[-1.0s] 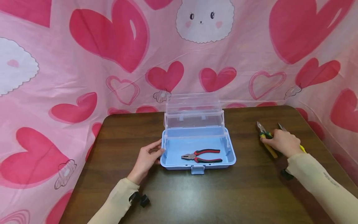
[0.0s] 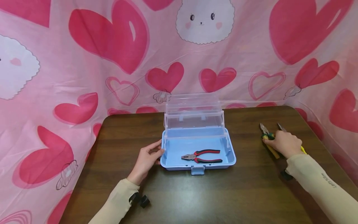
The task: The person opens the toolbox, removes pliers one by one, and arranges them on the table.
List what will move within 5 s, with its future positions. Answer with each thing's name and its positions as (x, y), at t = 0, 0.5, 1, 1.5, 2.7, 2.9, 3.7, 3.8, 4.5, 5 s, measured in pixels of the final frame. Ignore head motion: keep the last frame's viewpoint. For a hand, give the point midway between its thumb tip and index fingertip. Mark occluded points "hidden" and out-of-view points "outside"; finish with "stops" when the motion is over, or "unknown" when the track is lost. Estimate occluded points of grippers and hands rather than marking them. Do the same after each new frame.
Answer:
right hand: (273, 143) (273, 143) (273, 141) (259, 138) (216, 151) (212, 152) (203, 159) stops

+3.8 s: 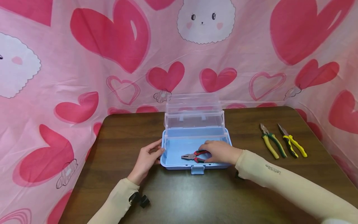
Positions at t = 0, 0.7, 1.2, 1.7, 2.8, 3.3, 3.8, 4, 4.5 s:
red and black pliers: (200, 156) (199, 156) (200, 155) (202, 154) (220, 141) (241, 137) (249, 140) stops
right hand: (202, 159) (201, 159) (201, 158) (201, 158) (222, 145) (241, 140) (251, 142) (253, 143) (254, 146)

